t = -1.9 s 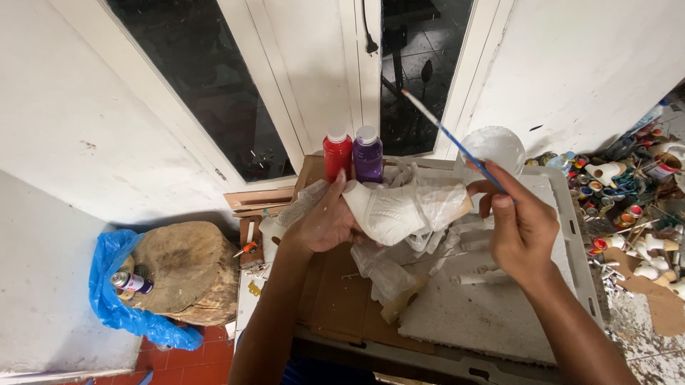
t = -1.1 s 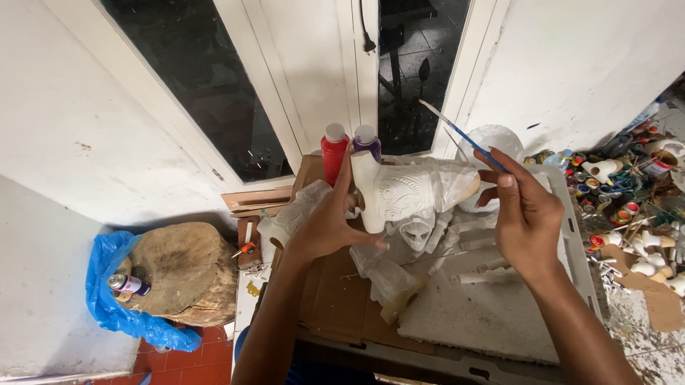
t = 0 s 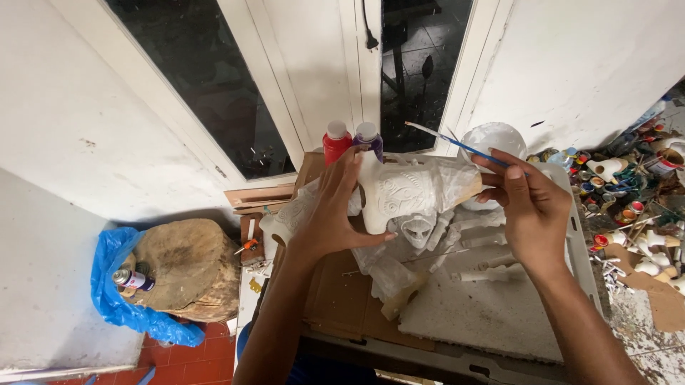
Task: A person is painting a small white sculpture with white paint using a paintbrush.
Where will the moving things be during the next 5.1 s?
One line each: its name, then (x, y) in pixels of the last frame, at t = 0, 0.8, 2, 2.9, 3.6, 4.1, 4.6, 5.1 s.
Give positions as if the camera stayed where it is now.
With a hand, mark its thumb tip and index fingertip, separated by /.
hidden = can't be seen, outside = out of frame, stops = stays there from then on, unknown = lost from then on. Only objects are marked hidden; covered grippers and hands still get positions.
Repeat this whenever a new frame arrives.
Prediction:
white carved wooden torso sculpture: (415, 189) (383, 168) (387, 169) (382, 166) (386, 170) (383, 167) (380, 164) (373, 156)
blue-handled paintbrush: (462, 145) (516, 168) (517, 159) (537, 167) (520, 170) (506, 186) (504, 187) (504, 171)
left hand: (390, 242)/(359, 156) (368, 213)/(315, 143) (364, 207)/(326, 139) (351, 204)/(329, 144) (352, 207)/(334, 145) (348, 204)/(330, 144) (343, 194)/(330, 144) (336, 183)/(328, 142)
right hand: (510, 169)/(493, 155) (605, 183)/(577, 180) (552, 138)/(538, 148) (596, 143)/(571, 157) (621, 177)/(586, 179) (589, 178)/(558, 184) (589, 180)/(561, 185) (591, 182)/(569, 180)

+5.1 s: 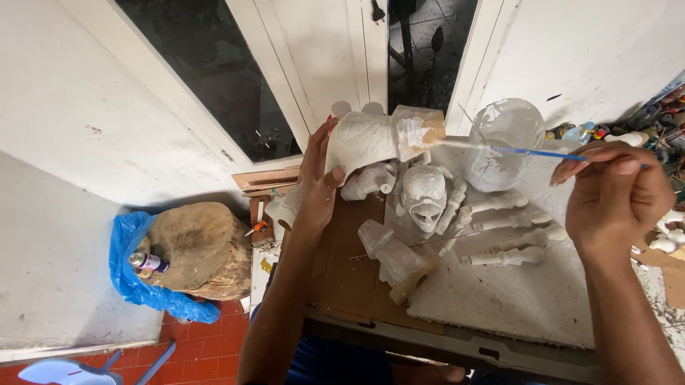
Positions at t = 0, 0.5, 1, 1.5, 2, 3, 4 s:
blue-handled paintbrush: (524, 151) (502, 160) (509, 169) (520, 169) (507, 164) (536, 169) (538, 156)
left hand: (344, 166)/(335, 122) (341, 164)/(334, 122) (342, 163)/(332, 121) (349, 170)/(339, 124) (342, 157)/(340, 124) (340, 168)/(338, 123) (340, 188)/(327, 125)
right hand: (623, 163)/(597, 161) (582, 171)/(560, 168) (588, 179)/(564, 176) (584, 186)/(558, 179) (587, 180)/(563, 178) (623, 198)/(592, 186) (650, 190)/(620, 183)

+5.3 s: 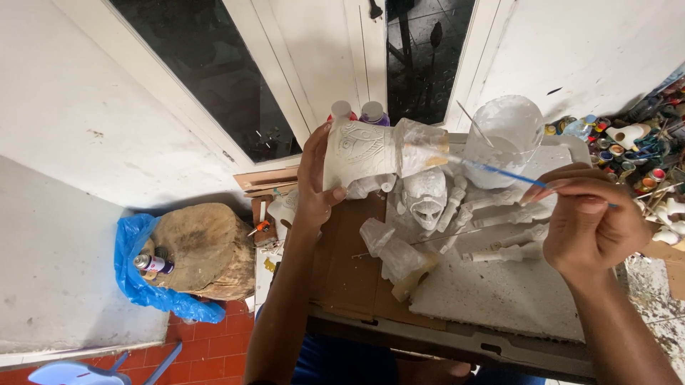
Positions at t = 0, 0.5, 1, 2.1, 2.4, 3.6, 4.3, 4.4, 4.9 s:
white carved wooden torso sculpture: (383, 151) (383, 150) (376, 149) (374, 140) (368, 136) (379, 140) (376, 139) stops
blue-handled paintbrush: (514, 175) (505, 175) (527, 161) (560, 137) (567, 140) (511, 162) (515, 161) (515, 161) (507, 157)
left hand: (343, 189)/(329, 126) (342, 190)/(329, 125) (333, 190)/(321, 125) (335, 178)/(320, 123) (326, 173)/(315, 121) (337, 171)/(326, 121) (333, 168)/(324, 120) stops
right hand: (594, 196)/(564, 191) (596, 197)/(567, 188) (622, 188)/(591, 182) (619, 139)/(593, 139) (669, 143)/(633, 147) (604, 174)/(576, 173) (596, 177)/(570, 174) stops

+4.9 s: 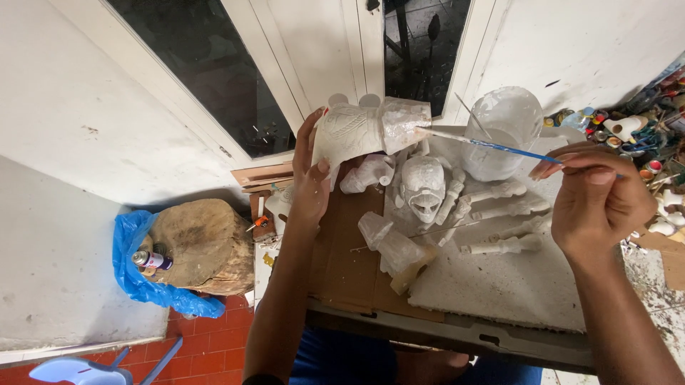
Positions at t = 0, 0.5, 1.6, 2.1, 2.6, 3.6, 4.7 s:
blue-handled paintbrush: (506, 149) (500, 159) (522, 159) (510, 154) (488, 158) (474, 158) (465, 162)
left hand: (327, 160)/(320, 114) (327, 159)/(320, 114) (324, 147)/(330, 116) (325, 148)/(333, 121) (319, 143)/(330, 121) stops
right hand: (597, 169)/(569, 163) (584, 168)/(560, 169) (604, 176)/(572, 170) (587, 171)/(560, 166) (566, 177)/(544, 171) (540, 185)/(519, 176) (529, 187)/(504, 179)

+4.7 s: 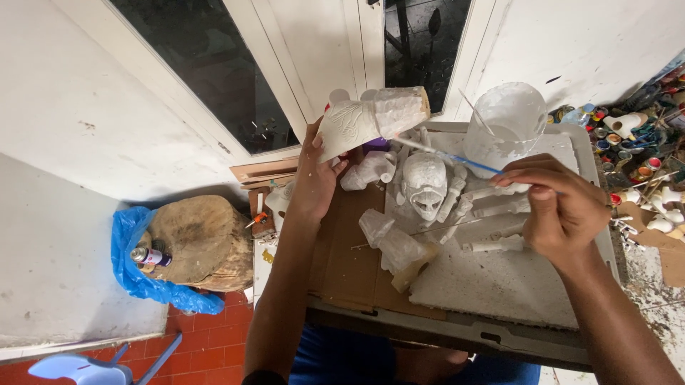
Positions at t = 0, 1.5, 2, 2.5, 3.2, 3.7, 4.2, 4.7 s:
blue-handled paintbrush: (469, 161) (516, 151) (513, 157) (506, 158) (503, 148) (507, 156) (548, 124) (578, 127)
left hand: (321, 139)/(329, 116) (326, 143)/(331, 115) (324, 142)/(331, 114) (324, 140)/(330, 116) (327, 146)/(327, 111) (329, 151)/(327, 113) (322, 150)/(325, 115) (319, 148)/(324, 115)
right hand: (535, 188)/(508, 179) (583, 189)/(558, 175) (580, 193)/(558, 180) (583, 192)/(557, 180) (572, 194)/(551, 175) (584, 196)/(559, 184) (616, 174)/(604, 151) (672, 152)/(638, 141)

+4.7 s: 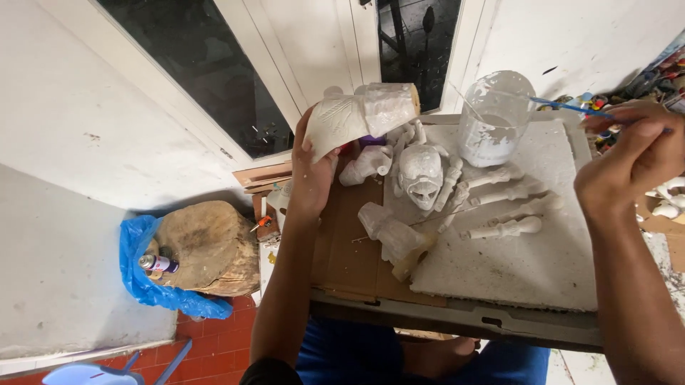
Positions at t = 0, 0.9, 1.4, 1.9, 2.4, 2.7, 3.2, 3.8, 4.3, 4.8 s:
blue-handled paintbrush: (562, 106) (551, 107) (546, 121) (588, 103) (575, 93) (538, 115) (490, 134) (507, 117) (503, 116) (511, 118)
left hand: (312, 140)/(317, 109) (308, 142)/(314, 108) (308, 141)/(316, 109) (300, 144)/(316, 109) (312, 132)/(321, 130) (316, 131)/(325, 128) (314, 128)/(328, 130) (317, 134)/(331, 122) (319, 132)/(327, 129) (313, 124)/(340, 124)
right hand: (651, 124)/(621, 116) (619, 112)/(597, 113) (616, 111)/(594, 114) (659, 99)/(630, 110) (652, 111)/(616, 109) (626, 153)/(596, 139) (567, 168)/(539, 151) (601, 152)/(573, 136) (590, 144)/(562, 129) (588, 130)/(554, 124)

